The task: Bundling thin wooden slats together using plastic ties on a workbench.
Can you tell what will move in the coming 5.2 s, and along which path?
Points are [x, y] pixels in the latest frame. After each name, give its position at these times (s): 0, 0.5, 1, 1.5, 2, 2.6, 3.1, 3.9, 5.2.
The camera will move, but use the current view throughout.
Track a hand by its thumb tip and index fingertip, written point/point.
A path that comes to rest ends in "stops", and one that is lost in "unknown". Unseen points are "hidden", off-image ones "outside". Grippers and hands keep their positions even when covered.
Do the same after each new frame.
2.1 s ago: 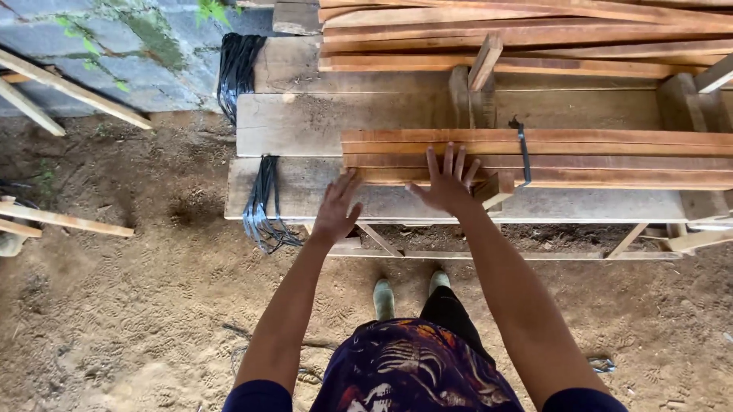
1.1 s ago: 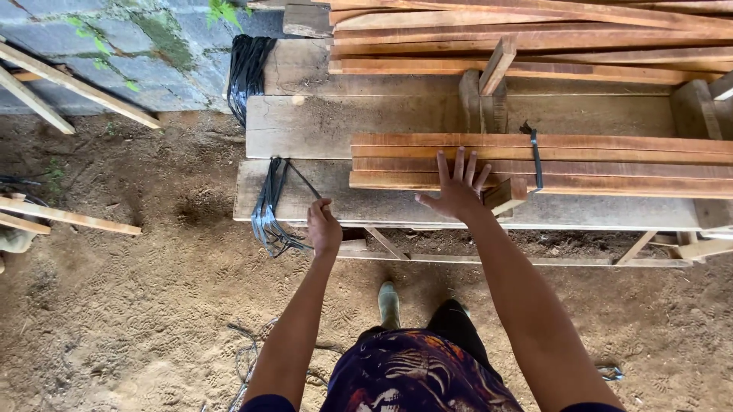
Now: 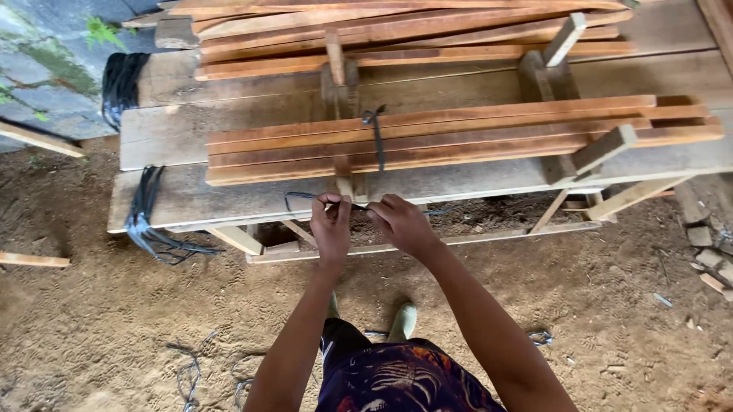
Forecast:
black plastic tie strip: [359, 207] [442, 188] [498, 133] [516, 94] [500, 101] [494, 94] [502, 87] [498, 96] [553, 182]
left hand: [343, 198]/[338, 201] [424, 188]/[425, 189] [444, 129]/[444, 131] [473, 112]/[469, 82] [471, 118]/[457, 120] [472, 113]/[458, 118] [481, 113]/[469, 119] [495, 111]/[490, 98] [513, 172]/[501, 175]
right hand: [374, 212]/[370, 209] [448, 193]/[447, 167] [519, 138]/[513, 136] [517, 95]/[520, 97] [506, 107]/[509, 109] [505, 97]/[508, 111] [506, 91]/[511, 102] [501, 99]/[504, 107] [522, 95]/[522, 103]

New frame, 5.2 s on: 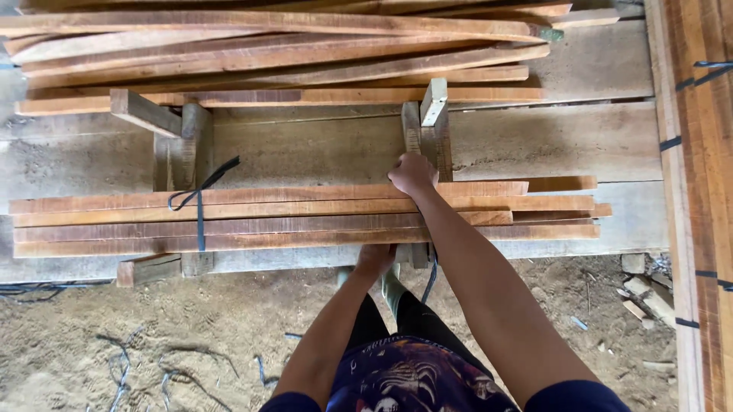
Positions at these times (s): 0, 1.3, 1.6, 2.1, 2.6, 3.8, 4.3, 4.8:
black plastic tie strip: [431, 265] [427, 265] [423, 220] [401, 219] [405, 211] [404, 205] [410, 198] [405, 206]
left hand: [404, 238]/[393, 239] [399, 282]/[405, 273] [409, 261]/[406, 256] [403, 200]/[403, 197] [396, 182]/[396, 182] [405, 180]/[401, 179] [416, 198]/[404, 190] [403, 190]/[403, 193]
right hand: [399, 171]/[398, 180] [410, 243]/[402, 248] [420, 190]/[405, 186] [415, 176]/[411, 172] [413, 172]/[413, 169] [405, 182]/[403, 175] [416, 173]/[412, 176] [412, 191]/[414, 189]

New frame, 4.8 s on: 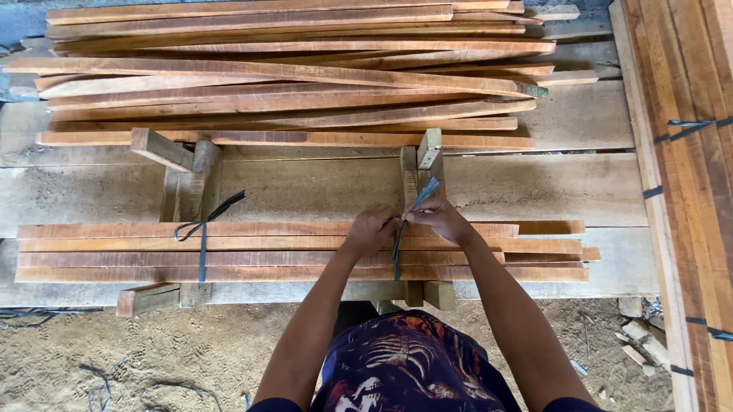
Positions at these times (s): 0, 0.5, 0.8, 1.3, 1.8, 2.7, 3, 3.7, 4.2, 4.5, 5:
black plastic tie strip: [399, 232] [398, 238] [398, 237] [398, 232] [397, 232] [398, 232] [402, 226] [401, 225] [399, 230] [399, 228] [389, 220]
left hand: [398, 217]/[398, 219] [401, 221]/[395, 224] [402, 217]/[392, 235] [404, 210]/[401, 208] [397, 207]/[396, 205] [391, 206]/[393, 209] [380, 217]/[375, 216] [385, 192]/[398, 196] [392, 185]/[401, 198] [383, 185]/[395, 198] [375, 205]/[388, 222]
right hand: [406, 218]/[407, 216] [404, 227]/[401, 218] [408, 212]/[401, 206] [409, 209]/[406, 202] [406, 210]/[403, 205] [410, 212]/[404, 203] [425, 211]/[428, 209] [414, 173]/[408, 184] [412, 168]/[408, 179] [407, 170]/[409, 180] [400, 154]/[399, 167]

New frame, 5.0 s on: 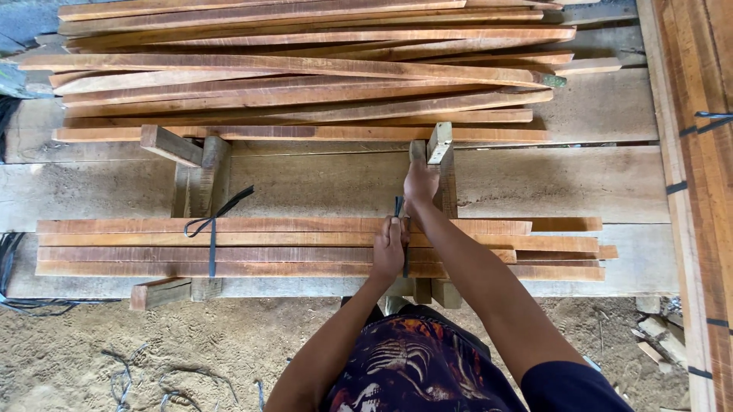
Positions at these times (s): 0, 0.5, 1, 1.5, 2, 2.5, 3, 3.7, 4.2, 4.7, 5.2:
left hand: [391, 216]/[404, 234] [389, 221]/[402, 238] [388, 226]/[403, 236] [401, 243]/[398, 232] [400, 235]/[393, 221] [410, 233]/[400, 222] [387, 209]/[393, 228] [391, 218]/[385, 242] [389, 206]/[386, 221] [393, 221]/[390, 248] [393, 221]/[391, 249]
right hand: [416, 160]/[415, 172] [376, 184]/[385, 199] [376, 184]/[384, 196] [414, 190]/[411, 204] [415, 188]/[407, 195] [413, 189]/[408, 195] [434, 181]/[428, 193] [376, 194]/[384, 205] [376, 180]/[385, 197] [382, 176]/[387, 197] [375, 189]/[384, 206]

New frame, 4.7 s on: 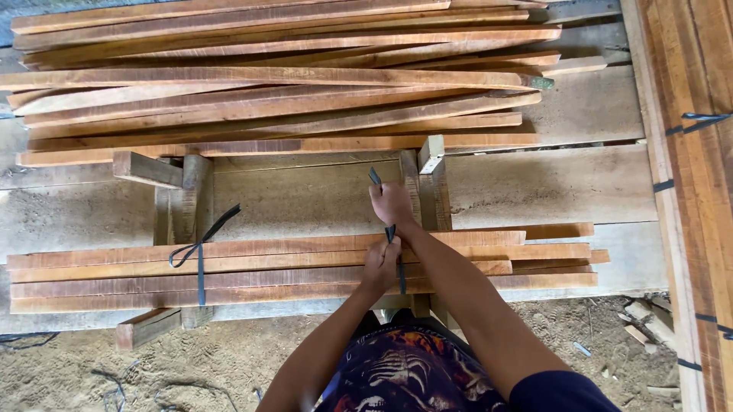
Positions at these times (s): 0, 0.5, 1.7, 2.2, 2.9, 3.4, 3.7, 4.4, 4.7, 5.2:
black plastic tie strip: [396, 244] [396, 244] [396, 250] [398, 258] [393, 248] [398, 246] [403, 251] [404, 259] stops
left hand: [393, 232]/[393, 261] [394, 232]/[394, 261] [394, 239]/[393, 267] [389, 226]/[386, 255] [391, 234]/[390, 262] [391, 226]/[384, 251] [394, 208]/[390, 224] [390, 227]/[395, 222] [397, 236]/[392, 247] [398, 227]/[402, 236]
right hand: [376, 183]/[384, 205] [370, 196]/[380, 213] [373, 207]/[380, 222] [376, 191]/[383, 211] [371, 201]/[378, 214] [394, 183]/[399, 163] [424, 222]/[420, 238] [409, 257]/[398, 241] [408, 255]/[399, 239] [418, 258]/[401, 240]

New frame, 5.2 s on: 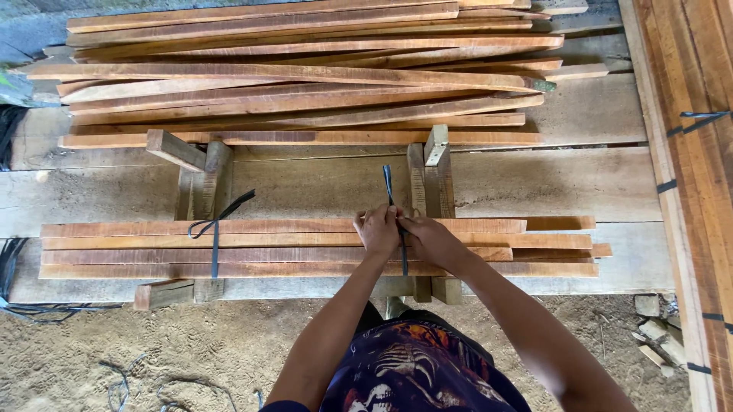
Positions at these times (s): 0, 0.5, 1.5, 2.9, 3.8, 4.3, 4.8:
left hand: [395, 206]/[399, 216] [404, 213]/[403, 211] [399, 215]/[398, 214] [395, 222]/[385, 221] [400, 226]/[394, 221] [397, 224]/[392, 225] [393, 224]/[388, 228]
right hand: [413, 235]/[397, 218] [422, 211]/[406, 186] [399, 222]/[399, 210] [397, 220]/[398, 219] [394, 211]/[406, 226] [396, 209]/[403, 224] [397, 219]/[399, 219]

